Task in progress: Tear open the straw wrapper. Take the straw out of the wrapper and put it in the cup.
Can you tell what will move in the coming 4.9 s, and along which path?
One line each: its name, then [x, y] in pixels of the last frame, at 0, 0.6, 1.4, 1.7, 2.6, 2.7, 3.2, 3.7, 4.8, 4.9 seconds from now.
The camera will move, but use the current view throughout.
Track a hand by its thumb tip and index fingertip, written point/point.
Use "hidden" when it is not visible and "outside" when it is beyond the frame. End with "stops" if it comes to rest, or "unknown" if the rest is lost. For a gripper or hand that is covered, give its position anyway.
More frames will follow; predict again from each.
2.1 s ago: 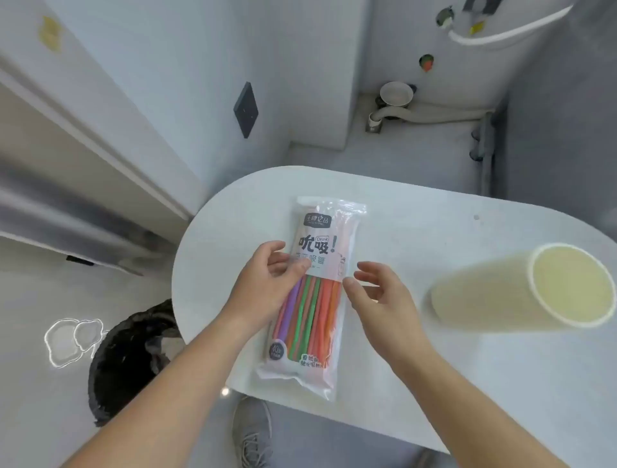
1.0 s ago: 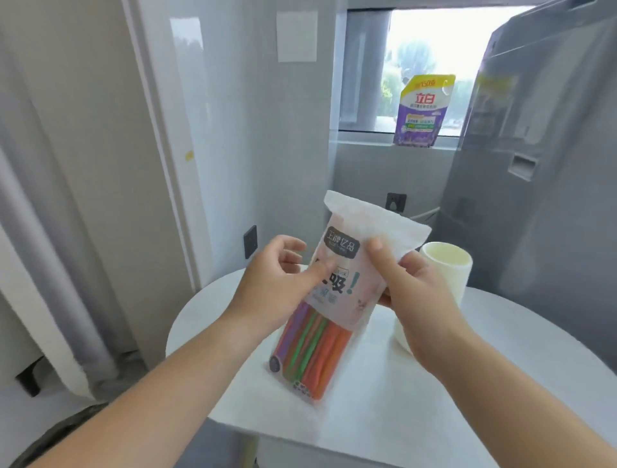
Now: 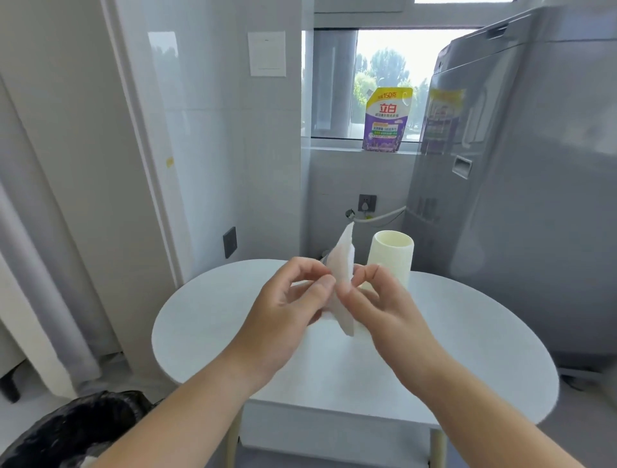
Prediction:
plastic packet of colored straws: [339, 280] [324, 296] [320, 295] [321, 293] [333, 292] [329, 286] [273, 263] [305, 234] [247, 275] [248, 275]
left hand: [329, 277]/[334, 279] [320, 290]/[324, 293] [327, 299]/[331, 307] [328, 298]/[331, 309] [311, 279]/[301, 293] [305, 283]/[304, 309] [297, 251]/[318, 250] [350, 273]/[348, 252] [289, 270]/[294, 263] [289, 270]/[293, 261]
right hand: [337, 283]/[350, 296] [325, 300]/[338, 308] [333, 299]/[328, 315] [332, 302]/[325, 317] [368, 283]/[361, 278] [372, 279]/[367, 275] [364, 293]/[347, 284] [378, 303]/[350, 292] [373, 289]/[374, 290] [376, 282]/[377, 282]

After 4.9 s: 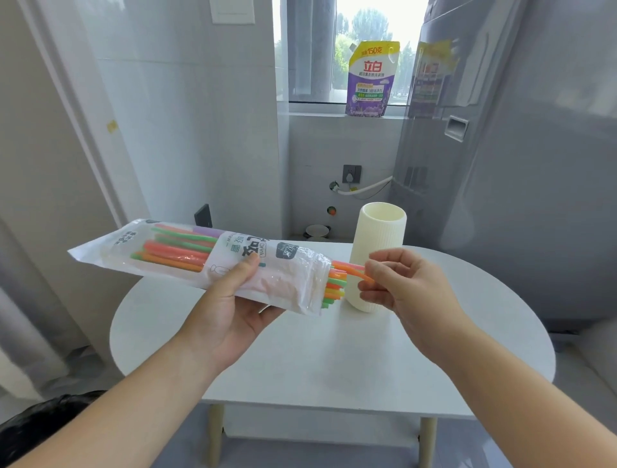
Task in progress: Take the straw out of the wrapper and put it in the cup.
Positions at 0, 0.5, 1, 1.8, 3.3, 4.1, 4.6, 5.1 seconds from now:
plastic packet of colored straws: [212, 262] [200, 262] [202, 265] [226, 268] [209, 263] [214, 263] [196, 263] [207, 267]
bunch of orange and pink straws: [352, 270] [359, 255] [376, 244] [479, 170] [408, 205] stops
bunch of green, yellow and orange straws: hidden hidden hidden hidden [357, 266] [350, 272] [358, 260] [371, 250]
left hand: [262, 254]/[268, 243] [252, 247]/[260, 240] [253, 248]/[263, 242] [274, 256]/[279, 251] [268, 252]/[270, 242] [271, 255]/[274, 245] [256, 248]/[260, 240] [264, 252]/[267, 244]
right hand: [366, 264]/[366, 263] [390, 248]/[389, 252] [373, 229]/[363, 236] [473, 150]/[461, 168] [374, 253]/[373, 272] [355, 266]/[353, 262] [388, 237]/[373, 255] [375, 234]/[360, 238]

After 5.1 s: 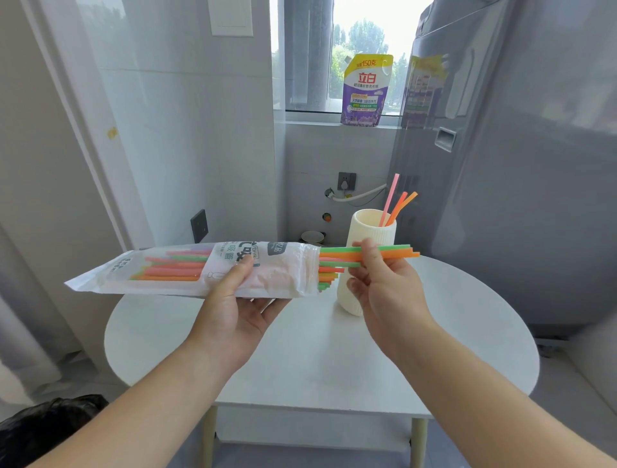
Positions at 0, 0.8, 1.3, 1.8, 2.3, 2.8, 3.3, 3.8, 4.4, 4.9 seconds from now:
plastic packet of colored straws: [202, 270] [188, 277] [211, 273] [217, 276] [212, 275] [211, 267] [209, 268] [204, 269] [199, 268] [194, 267]
bunch of green, yellow and orange straws: [362, 255] [430, 204] [476, 184] [397, 205] [377, 216] stops
bunch of pink, red and green straws: hidden hidden hidden hidden hidden [343, 291] [341, 279] [339, 277] [338, 278] [342, 274]
left hand: [258, 256]/[262, 248] [242, 254]/[246, 253] [264, 261]/[268, 255] [270, 269]/[273, 258] [267, 263]/[269, 253] [268, 264]/[270, 250] [266, 263]/[268, 253] [262, 261]/[264, 251] [258, 259]/[255, 247] [254, 259]/[251, 246]
right hand: [365, 239]/[351, 243] [479, 172]/[464, 188] [513, 147]/[496, 176] [401, 174]/[407, 195] [412, 202]/[411, 234] [341, 268]/[335, 274] [343, 269]/[344, 276] [340, 280]/[343, 279] [346, 276]/[349, 281] [358, 274]/[351, 274]

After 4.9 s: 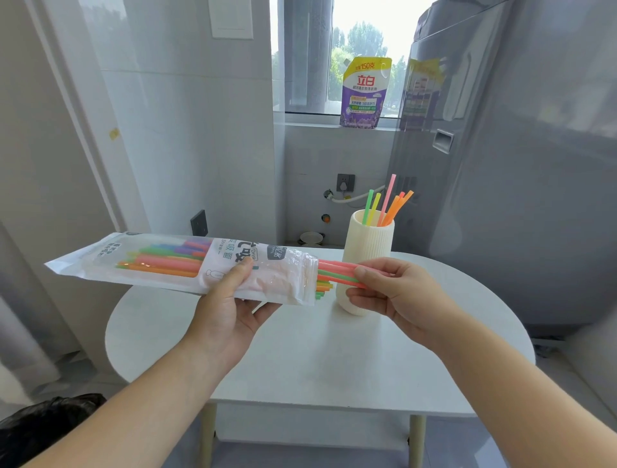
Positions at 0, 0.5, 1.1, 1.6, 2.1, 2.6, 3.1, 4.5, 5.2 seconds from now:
plastic packet of colored straws: [195, 265] [195, 266] [187, 267] [198, 271] [196, 272] [188, 274] [209, 273] [219, 274] [215, 271]
bunch of pink, red and green straws: [341, 273] [345, 276] [351, 266] [356, 273] [368, 254] [433, 222] [486, 181] [375, 211] [375, 211]
left hand: [255, 257]/[251, 245] [254, 258]/[249, 245] [246, 255]/[244, 245] [256, 258]/[253, 248] [255, 259]/[255, 250] [246, 259]/[247, 253] [265, 263]/[265, 254] [273, 264]/[273, 253] [269, 263]/[272, 252]
right hand: [356, 272]/[350, 273] [360, 274]/[367, 279] [416, 234]/[378, 265] [336, 255]/[331, 265] [368, 242]/[359, 247] [449, 205]/[437, 215] [485, 161]/[470, 176] [359, 251]/[358, 275] [357, 266]/[353, 273]

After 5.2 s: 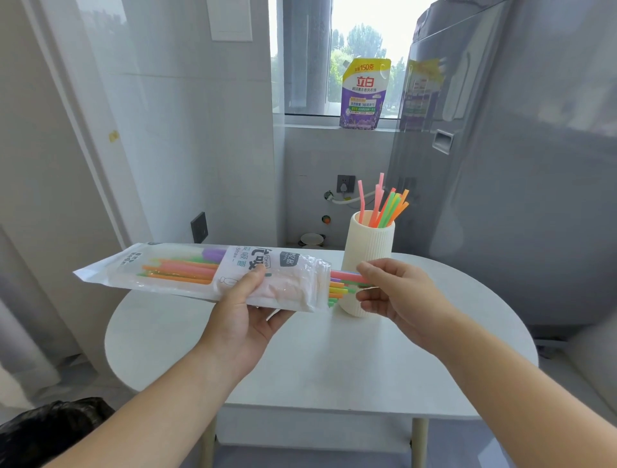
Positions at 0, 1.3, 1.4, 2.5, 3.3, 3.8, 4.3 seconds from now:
plastic packet of colored straws: [214, 274] [212, 276] [211, 275] [193, 275] [190, 275] [195, 276] [215, 274]
bunch of blue, pink and green straws: [349, 279] [364, 263] [366, 260] [400, 229] [437, 215] [466, 193] [484, 180]
left hand: [269, 265]/[271, 254] [266, 263]/[270, 256] [265, 263]/[268, 256] [248, 260]/[250, 253] [246, 259]/[247, 253] [252, 261]/[251, 254] [268, 264]/[267, 254]
right hand: [358, 268]/[353, 274] [364, 253]/[358, 257] [371, 249]/[361, 257] [419, 215]/[414, 220] [464, 197]/[464, 197] [492, 178]/[493, 179] [508, 163]/[509, 166]

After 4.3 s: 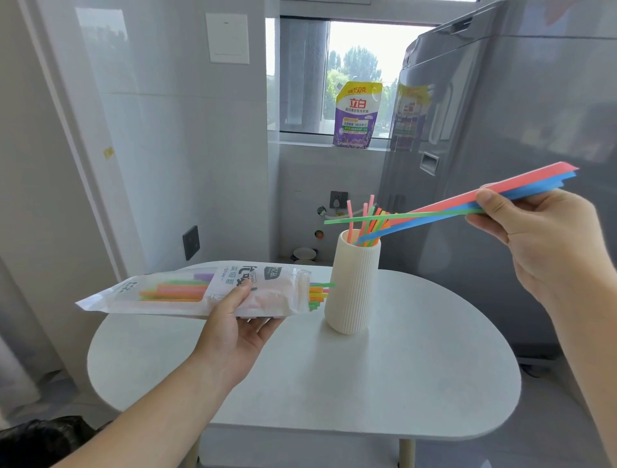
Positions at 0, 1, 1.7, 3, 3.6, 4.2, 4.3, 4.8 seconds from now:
plastic packet of colored straws: [202, 290] [204, 292] [204, 293] [227, 292] [225, 289] [221, 287] [221, 287] [215, 287]
bunch of blue, pink and green straws: [461, 205] [382, 222] [371, 235] [377, 231] [373, 235] stops
left hand: [255, 280]/[255, 271] [254, 283]/[255, 274] [253, 282]/[253, 273] [276, 285]/[278, 276] [275, 281]/[280, 273] [274, 280]/[276, 273] [276, 281]/[278, 274] [269, 279]/[272, 272]
right hand: [482, 190]/[483, 192] [380, 216]/[385, 214] [385, 214]/[398, 205] [384, 184]/[400, 183] [368, 262]/[362, 279] [361, 286]/[358, 291] [353, 286]/[350, 290] [359, 289]/[361, 294]

